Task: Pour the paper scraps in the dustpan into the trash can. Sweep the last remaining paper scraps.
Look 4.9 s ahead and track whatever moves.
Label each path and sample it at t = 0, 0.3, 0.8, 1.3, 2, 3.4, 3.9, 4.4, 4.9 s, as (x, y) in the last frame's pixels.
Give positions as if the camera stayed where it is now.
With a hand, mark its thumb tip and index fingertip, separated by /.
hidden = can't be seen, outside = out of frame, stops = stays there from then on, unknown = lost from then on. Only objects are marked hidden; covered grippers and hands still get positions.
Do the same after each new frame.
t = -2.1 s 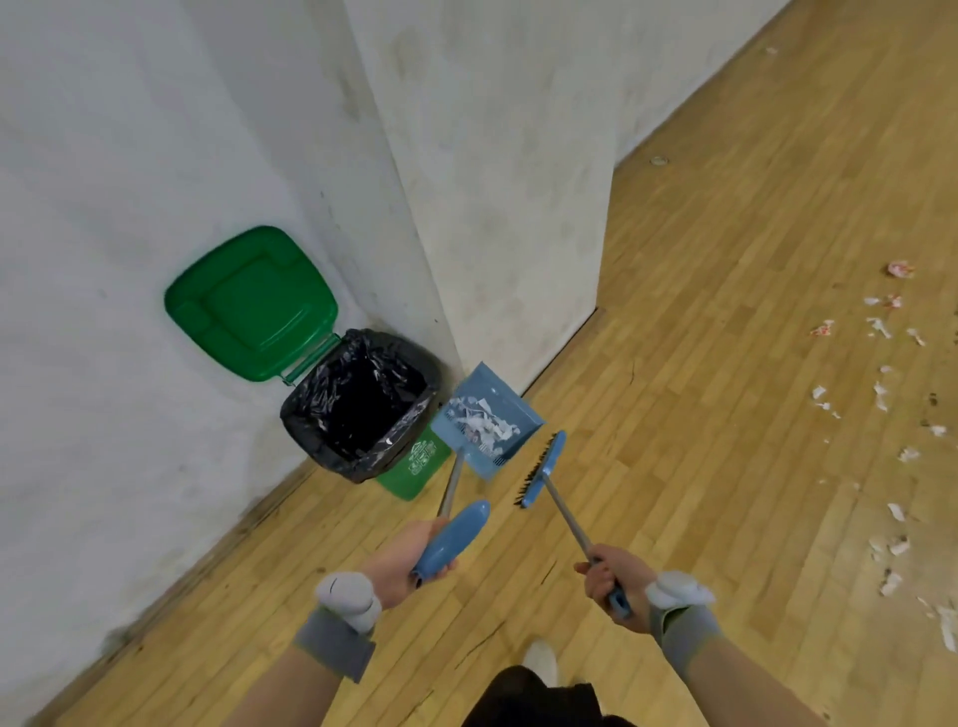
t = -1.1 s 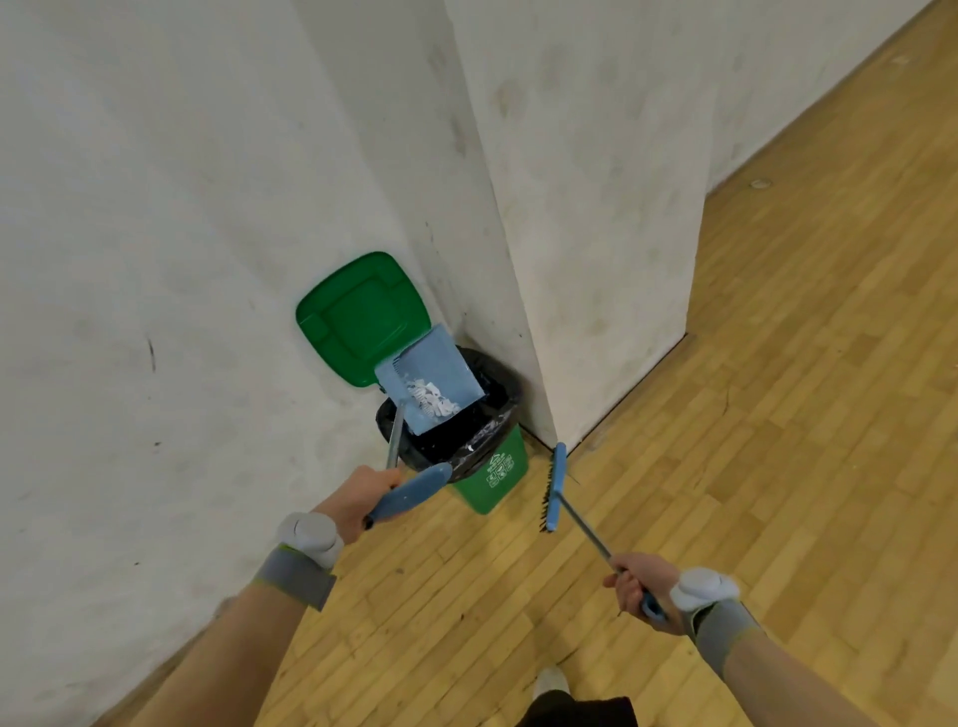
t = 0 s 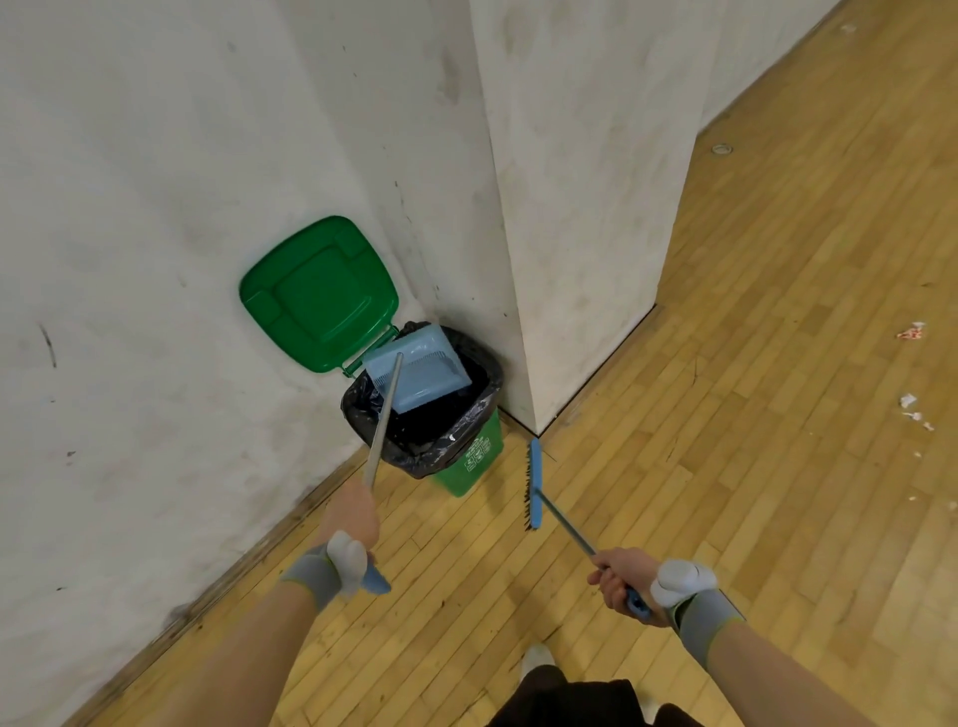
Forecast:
blue long-handled dustpan: (415, 370) (398, 365) (414, 388) (689, 461) outside outside outside outside outside
blue broom: (537, 489) (523, 491) (555, 491) (739, 504) outside outside outside outside outside
left hand: (363, 504)/(362, 506) (415, 487)/(409, 492) (502, 475)/(501, 477) (746, 485)/(744, 489) outside outside outside outside outside
right hand: (596, 563)/(591, 586) (576, 563)/(569, 585) (607, 555)/(598, 578) (821, 580)/(815, 605) outside outside unknown

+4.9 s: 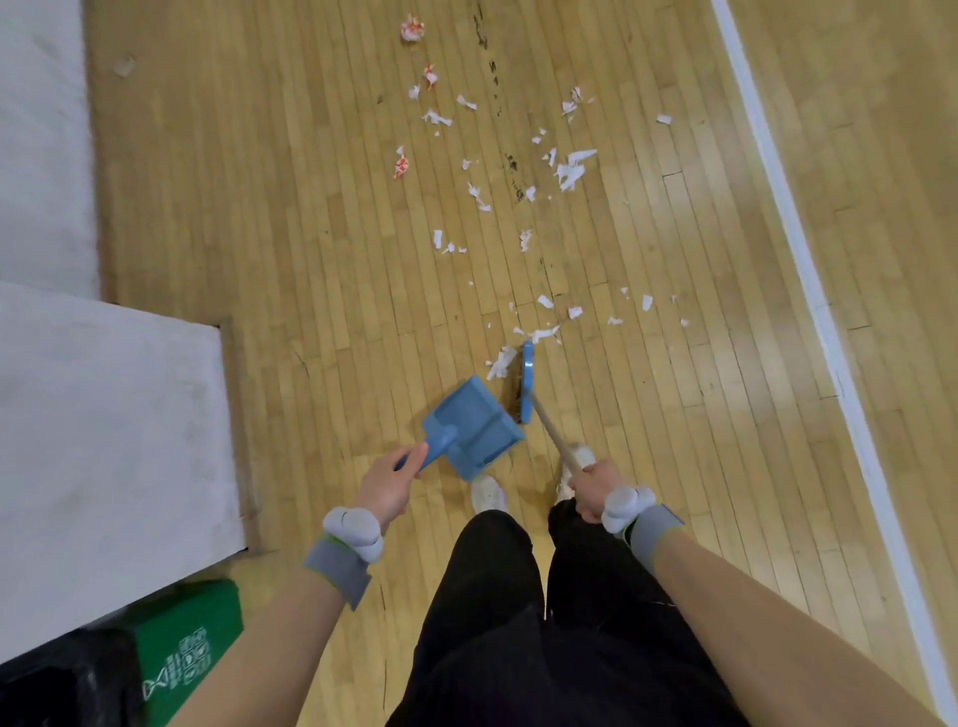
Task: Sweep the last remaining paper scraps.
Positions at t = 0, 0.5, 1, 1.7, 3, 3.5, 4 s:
blue long-handled dustpan: (470, 429) (433, 425) (387, 412) (355, 382) (333, 395) (317, 403) (316, 401)
blue broom: (528, 388) (599, 335) (503, 363) (462, 352) (410, 344) (361, 306) (357, 351)
bunch of white paper scraps: (516, 348) (516, 348) (516, 348) (516, 348) (355, 371) (356, 374) (352, 381)
left hand: (423, 442)/(428, 458) (373, 445)/(379, 474) (328, 426)/(333, 450) (323, 414)/(320, 433) (269, 408)/(273, 424) (273, 443)/(280, 443) (281, 435)/(288, 431)
right hand: (576, 480)/(581, 485) (636, 442)/(639, 442) (536, 466)/(541, 472) (494, 439)/(500, 446) (474, 435)/(474, 440) (435, 369)/(440, 372) (442, 413)/(444, 411)

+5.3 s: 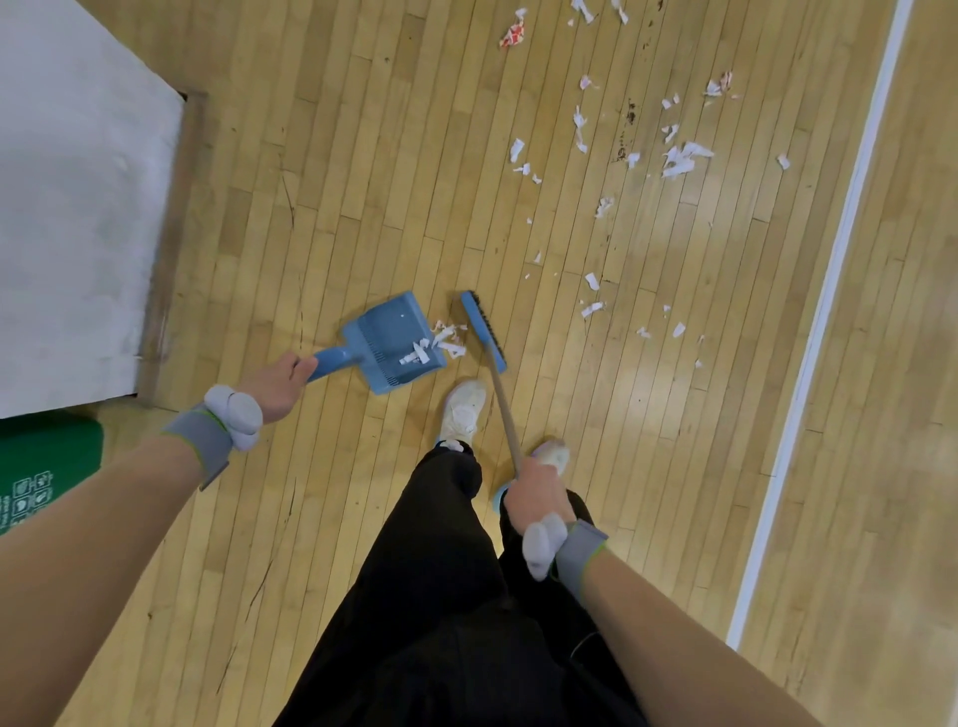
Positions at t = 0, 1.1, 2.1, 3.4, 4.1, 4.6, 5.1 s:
blue long-handled dustpan: (388, 343) (453, 347) (683, 379) (666, 339) (550, 306) (520, 262) (493, 255)
blue broom: (485, 337) (670, 331) (875, 415) (795, 345) (677, 295) (646, 319) (575, 279)
bunch of white paper scraps: (436, 346) (439, 354) (632, 381) (615, 341) (518, 316) (494, 276) (469, 270)
left hand: (311, 356)/(300, 378) (394, 348)/(391, 365) (617, 379)/(608, 402) (611, 338)/(588, 362) (495, 268)/(478, 297) (481, 220)/(462, 245) (422, 219)/(421, 227)
right hand: (523, 481)/(519, 480) (703, 492)/(695, 496) (855, 518)/(849, 520) (767, 451)/(762, 449) (689, 452)/(686, 453) (632, 435)/(632, 437) (544, 403)/(540, 400)

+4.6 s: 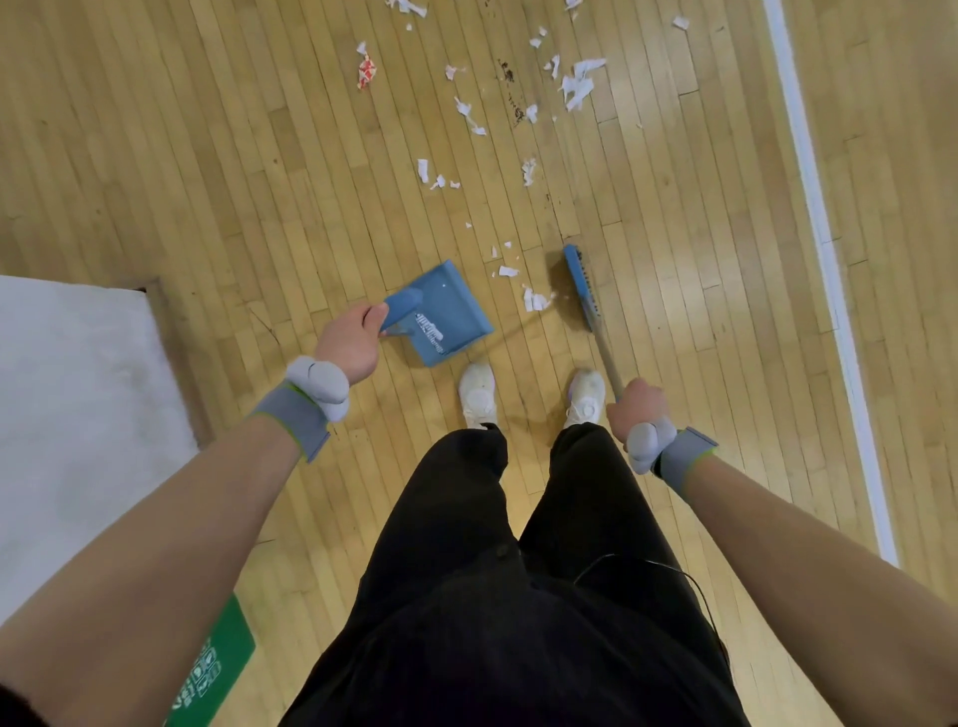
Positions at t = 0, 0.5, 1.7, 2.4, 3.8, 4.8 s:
blue long-handled dustpan: (436, 315) (419, 313) (407, 309) (403, 304) (377, 293) (396, 295)
blue broom: (584, 292) (498, 295) (489, 245) (441, 310) (425, 184) (456, 274)
bunch of white paper scraps: (430, 330) (411, 327) (411, 320) (406, 314) (386, 305) (402, 300)
left hand: (379, 305)/(381, 328) (340, 322)/(346, 325) (361, 331)/(362, 314) (341, 315)/(345, 317) (342, 308)/(342, 320) (345, 299)/(345, 331)
right hand: (624, 406)/(628, 405) (526, 420)/(524, 417) (563, 349)/(557, 350) (574, 426)/(575, 432) (532, 246)/(536, 245) (555, 374)/(554, 381)

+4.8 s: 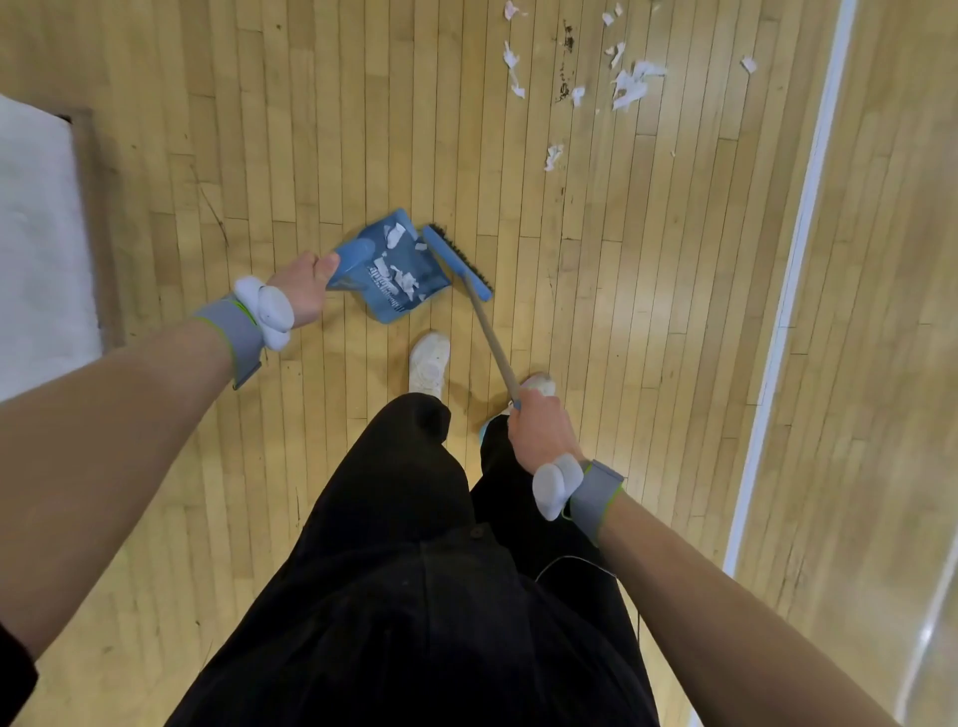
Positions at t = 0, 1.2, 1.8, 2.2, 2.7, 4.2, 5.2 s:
blue long-handled dustpan: (389, 267) (350, 286) (360, 474) (381, 625) outside outside outside
blue broom: (461, 268) (446, 308) (503, 385) (512, 509) (388, 660) outside outside
bunch of white paper scraps: (394, 274) (354, 293) (366, 477) (395, 619) outside outside outside
left hand: (331, 255)/(319, 285) (342, 374)/(347, 386) (355, 544)/(356, 566) (382, 682)/(379, 710) outside outside outside
right hand: (529, 406)/(523, 410) (521, 442)/(516, 459) (563, 519)/(566, 541) (576, 588)/(582, 615) (489, 685)/outside outside outside

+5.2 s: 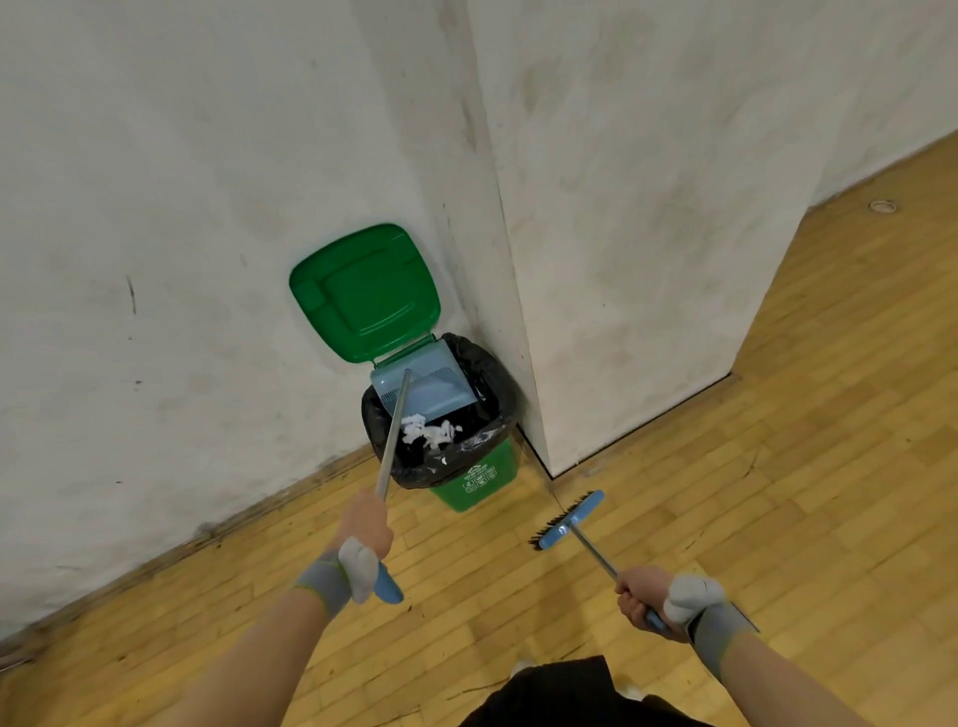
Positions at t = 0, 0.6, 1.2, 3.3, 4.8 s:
blue long-handled dustpan: (421, 384) (451, 387) (493, 452) outside outside
blue broom: (570, 523) (576, 543) (615, 624) outside outside
left hand: (384, 523)/(380, 508) (453, 515)/(449, 529) (524, 586)/(510, 587) outside outside
right hand: (620, 599)/(631, 596) (630, 622)/(641, 616) (679, 703)/(694, 708) unknown

